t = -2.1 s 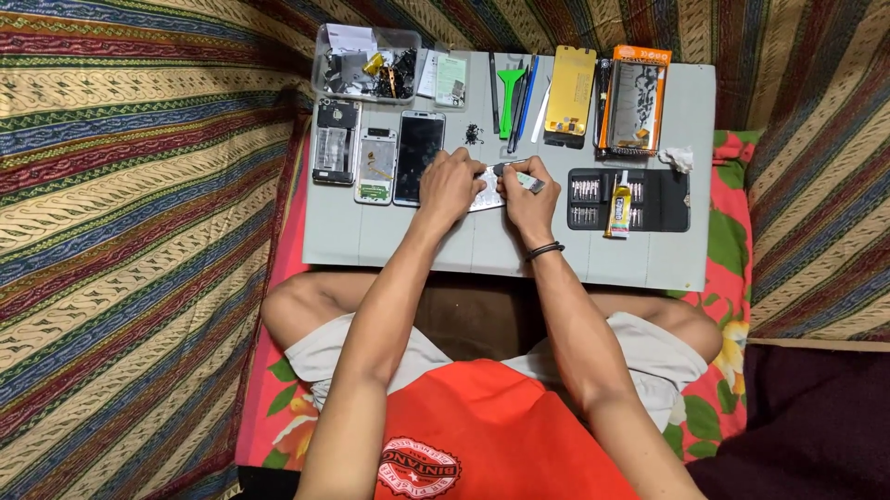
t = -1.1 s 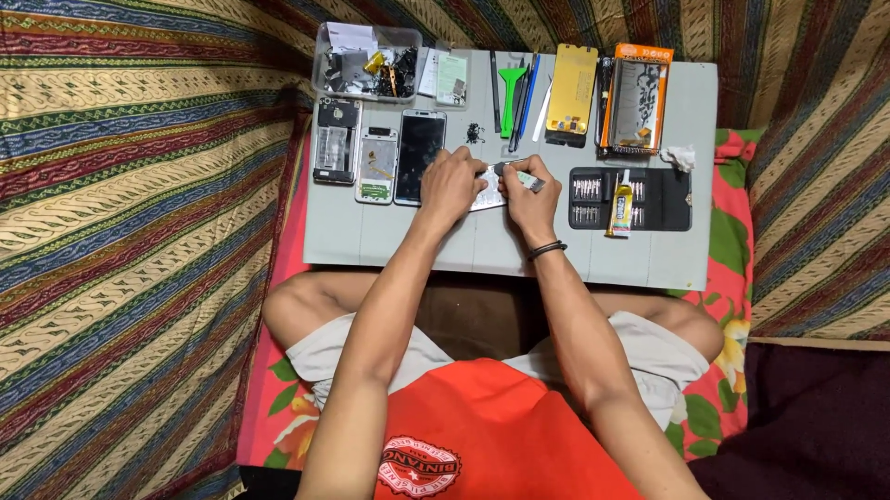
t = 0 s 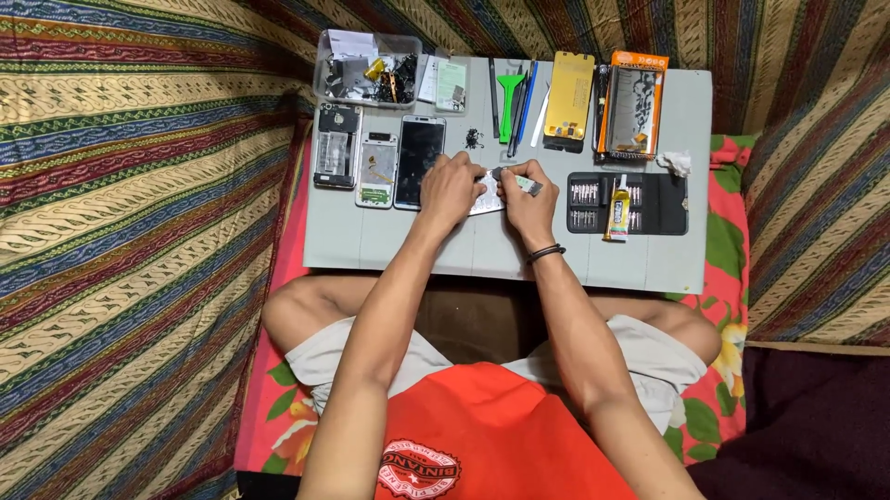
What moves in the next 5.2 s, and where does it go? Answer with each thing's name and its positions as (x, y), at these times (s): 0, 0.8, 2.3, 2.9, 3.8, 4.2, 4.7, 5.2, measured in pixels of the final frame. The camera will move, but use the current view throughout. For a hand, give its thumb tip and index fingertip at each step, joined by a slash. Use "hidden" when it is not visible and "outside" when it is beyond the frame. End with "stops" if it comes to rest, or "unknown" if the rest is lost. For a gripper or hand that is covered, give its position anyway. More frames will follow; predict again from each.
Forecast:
left hand: (481, 187)/(482, 176) (481, 187)/(482, 176) (487, 212)/(478, 181) (469, 221)/(481, 191) (486, 220)/(486, 194) stops

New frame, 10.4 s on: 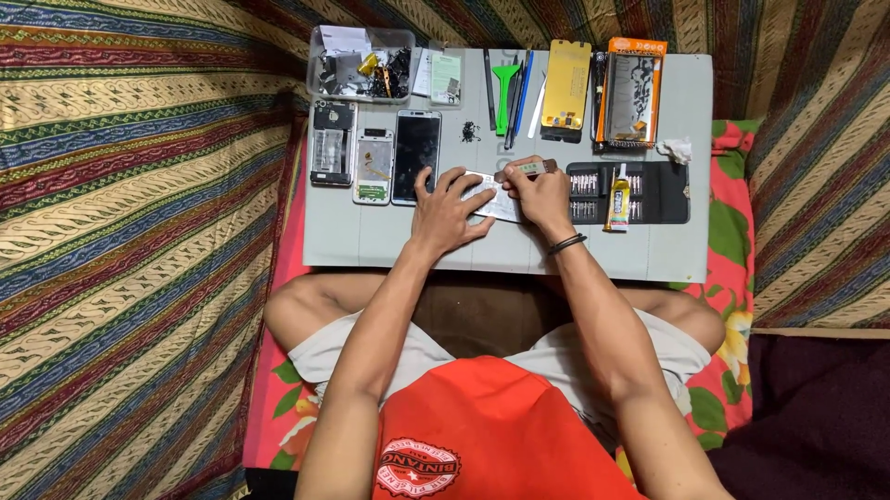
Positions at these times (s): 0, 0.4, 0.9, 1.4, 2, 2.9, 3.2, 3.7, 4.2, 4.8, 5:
left hand: (491, 214)/(492, 194) (492, 214)/(493, 195) (492, 214)/(493, 196) (492, 215)/(493, 197) (492, 215)/(492, 197) (491, 177)/(486, 182) (491, 178)/(484, 184) (493, 176)/(489, 181) (490, 175)/(488, 180) (481, 189)/(480, 193) (479, 185)/(481, 193)

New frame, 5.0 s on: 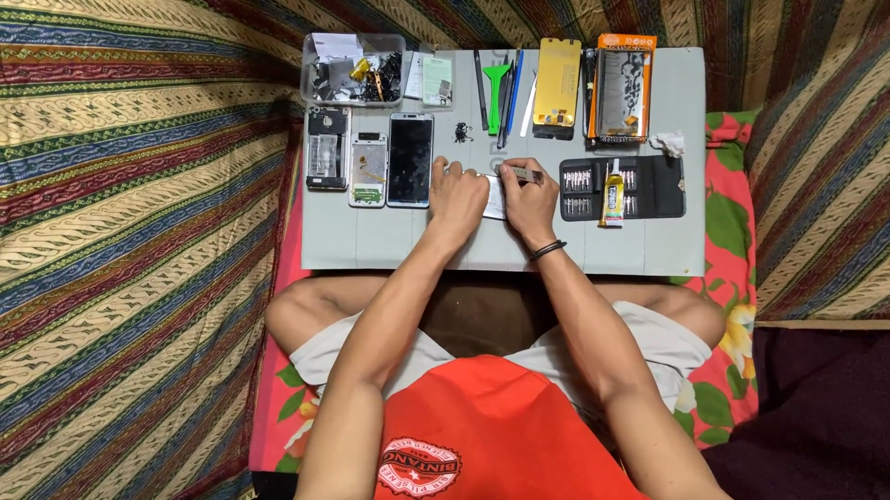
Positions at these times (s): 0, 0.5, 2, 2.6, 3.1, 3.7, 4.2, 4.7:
left hand: (473, 185)/(476, 193) (478, 192)/(475, 195) (465, 195)/(467, 199) (477, 193)/(480, 193) (479, 196)/(476, 199) (481, 188)/(482, 195) (466, 204)/(468, 206) (470, 205)/(472, 205)

